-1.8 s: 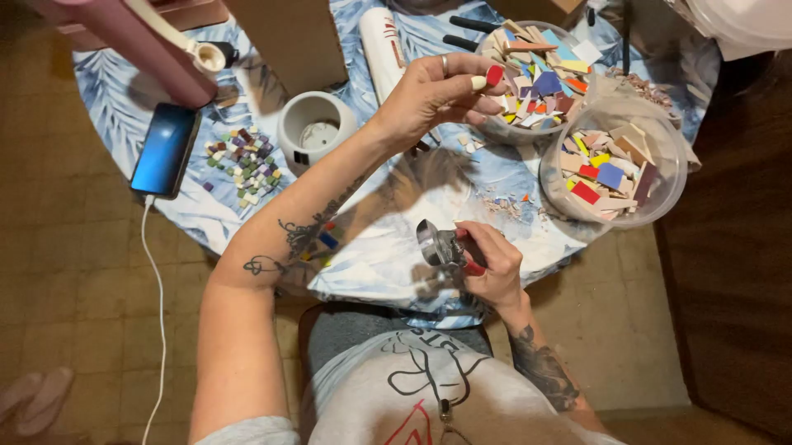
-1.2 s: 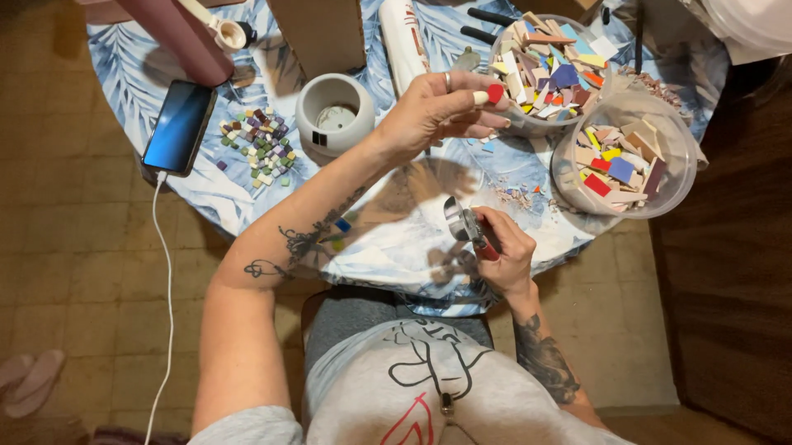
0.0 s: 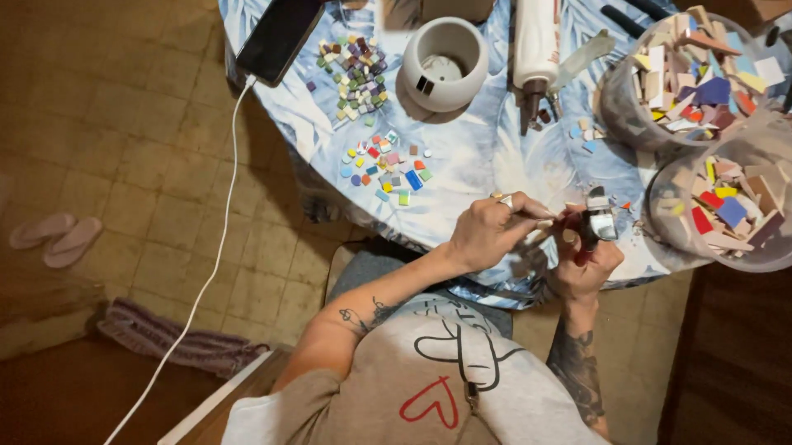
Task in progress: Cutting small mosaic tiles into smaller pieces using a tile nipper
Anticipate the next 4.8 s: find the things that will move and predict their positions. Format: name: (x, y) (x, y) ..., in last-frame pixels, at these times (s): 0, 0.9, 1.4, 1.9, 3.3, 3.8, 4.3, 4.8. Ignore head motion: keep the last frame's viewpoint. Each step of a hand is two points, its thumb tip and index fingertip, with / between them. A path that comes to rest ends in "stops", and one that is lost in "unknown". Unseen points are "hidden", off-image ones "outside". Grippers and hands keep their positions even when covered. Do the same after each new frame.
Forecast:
red-handled tile nipper: (592, 230) (609, 235) (606, 237) (607, 244) (630, 266) (627, 258) (631, 261) (633, 262)
small red tile piece: (561, 219) (584, 185) (604, 192) (606, 197) (634, 219) (626, 211) (631, 214) (643, 218)
left hand: (541, 222)/(542, 216) (582, 179)/(583, 171) (606, 185)/(604, 177) (607, 191)/(607, 184) (634, 204)/(609, 225) (622, 200)/(605, 217) (626, 205)/(610, 219) (639, 209)/(622, 225)
right hand: (561, 225)/(558, 226) (604, 267)/(621, 236) (595, 273)/(618, 235) (599, 276)/(614, 243) (624, 299)/(637, 263) (621, 291)/(638, 257) (624, 293)/(639, 258) (625, 298)/(637, 273)

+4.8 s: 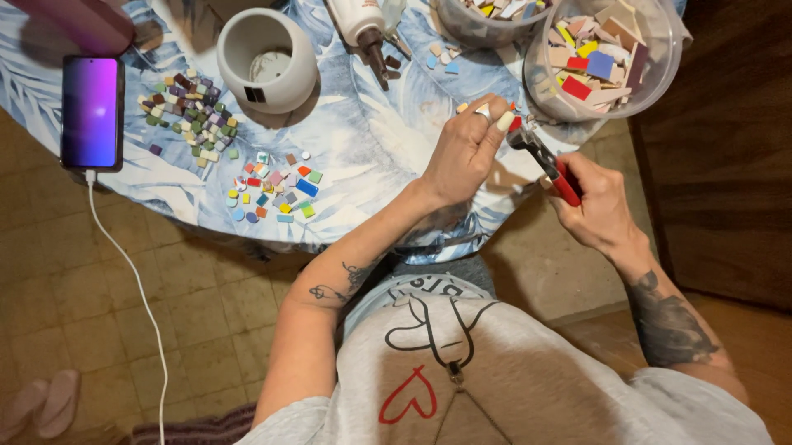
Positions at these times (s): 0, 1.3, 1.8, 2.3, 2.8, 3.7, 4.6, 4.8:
small red tile piece: (515, 124) (508, 134) (506, 137) (506, 138) (496, 148) stops
left hand: (506, 117)/(502, 138) (502, 129)/(491, 147) (501, 133)/(492, 149) (500, 134)/(487, 147) (491, 143)/(476, 153) (488, 140)/(483, 156) (493, 144)/(489, 153) (496, 145)/(481, 153)
right hand: (552, 195)/(551, 167) (553, 184)/(555, 152) (560, 188)/(556, 166) (553, 187)/(555, 157) stops

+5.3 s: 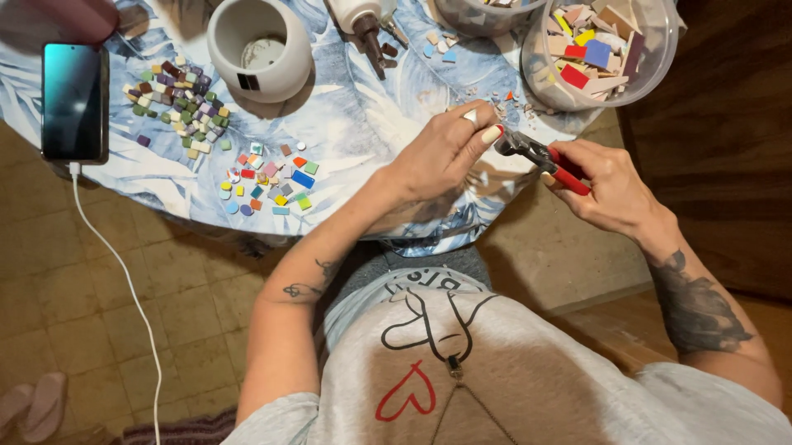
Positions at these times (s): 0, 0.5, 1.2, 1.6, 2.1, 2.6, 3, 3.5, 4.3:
red-handled tile nipper: (542, 158) (543, 158) (546, 161) (543, 161) (545, 160) (543, 158) (559, 148) (537, 114) (537, 107)
small red tile piece: (500, 130) (501, 135) (503, 138) (495, 138) (496, 138) (498, 133) (488, 127) (418, 105) (414, 141)
left hand: (494, 129)/(487, 143) (495, 131)/(487, 143) (496, 131)/(485, 146) (488, 132)/(480, 145) (491, 132)/(485, 142) (486, 132)/(478, 143) (485, 117)/(494, 122) (410, 107)/(426, 87) (425, 150)/(425, 130)
right hand: (547, 178)/(548, 153) (552, 183)/(551, 148) (553, 182)/(554, 153) (553, 183)/(550, 153) (555, 182)/(552, 152) (552, 180)/(548, 148) (542, 171)/(541, 153) (508, 140)/(499, 127) (506, 141)/(507, 129)

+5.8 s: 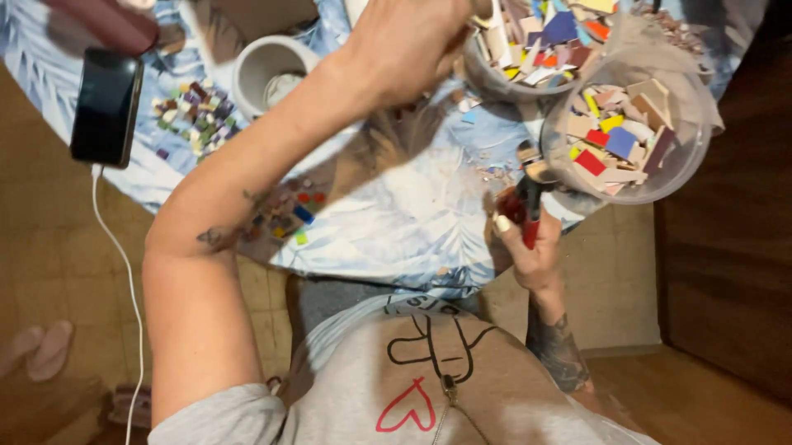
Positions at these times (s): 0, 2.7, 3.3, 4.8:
red-handled tile nipper: (530, 197) (471, 219) (472, 221) (522, 215)
left hand: (455, 41)/(461, 28) outside (542, 29)/(547, 19) (492, 96)/(490, 95)
right hand: (502, 220)/(500, 203) (475, 231)/(478, 208) (472, 232)/(478, 209) (500, 238)/(502, 215)

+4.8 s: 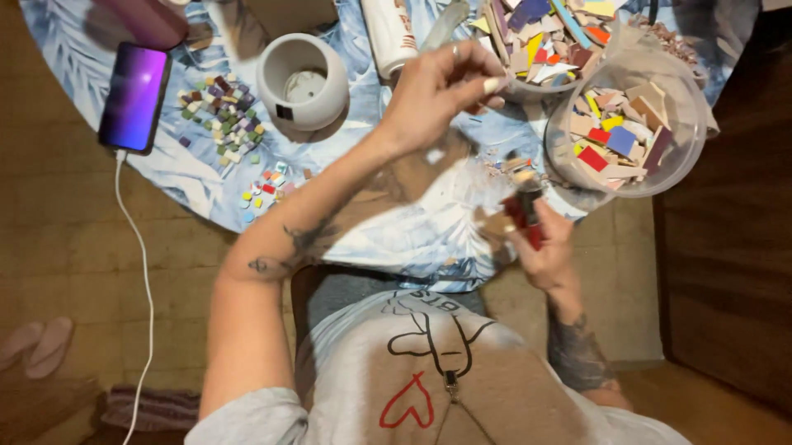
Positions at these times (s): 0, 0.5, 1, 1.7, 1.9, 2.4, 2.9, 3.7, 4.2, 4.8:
red-handled tile nipper: (527, 204) (541, 201) (536, 209) (541, 216) (545, 219) (545, 221) (542, 221) (539, 223) stops
small lilac tile piece: hidden (510, 166) (504, 176) (502, 187) (505, 191) (509, 193) (503, 196) (493, 198) stops
left hand: (502, 81)/(500, 82) (502, 170)/(507, 150) (492, 177)/(497, 160) (483, 173)/(497, 159) (485, 183)/(489, 180) (501, 190)/(489, 200) (493, 190)/(483, 202) (485, 193)/(487, 204) (476, 200)/(473, 203) (483, 197)/(477, 206)
right hand: (506, 226)/(508, 205) (542, 238)/(552, 197) (537, 240)/(544, 196) (547, 249)/(546, 208) (550, 245)/(553, 212) (546, 243)/(553, 215) (546, 244)/(548, 214) (546, 252)/(545, 212) (546, 249)/(543, 217) (541, 249)/(541, 221)

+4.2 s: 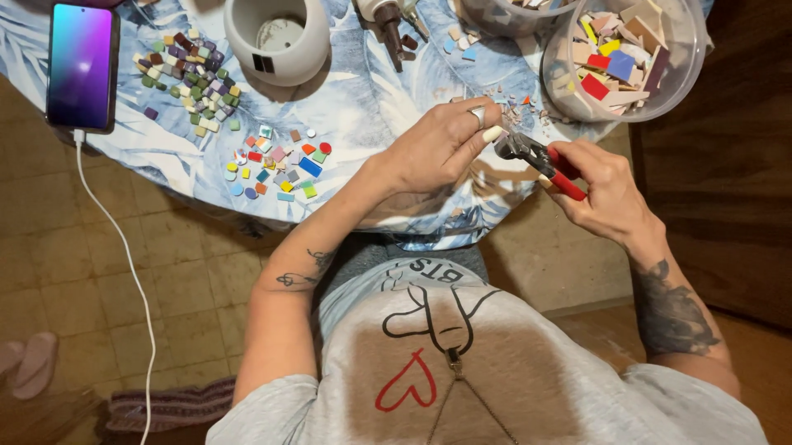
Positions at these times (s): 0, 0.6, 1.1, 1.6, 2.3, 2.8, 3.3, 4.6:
red-handled tile nipper: (541, 161) (542, 160) (542, 160) (553, 160) stops
small lilac tile piece: (501, 136) (505, 133) (509, 132) (521, 131) (517, 134) (518, 138) (516, 137) (513, 146)
left hand: (488, 133)/(484, 138) (497, 127)/(489, 141) (501, 129)/(498, 142) (513, 126)/(514, 138) (511, 128)/(507, 143) (510, 134)/(497, 150) (511, 133)/(495, 149) (507, 145)/(483, 160)
right hand: (555, 184)/(549, 151) (550, 185)/(548, 156) (549, 187)/(548, 152) (556, 187)/(555, 154) (562, 181)/(563, 155) (560, 185)/(561, 155) (567, 188)/(560, 158) (576, 190)/(567, 158)

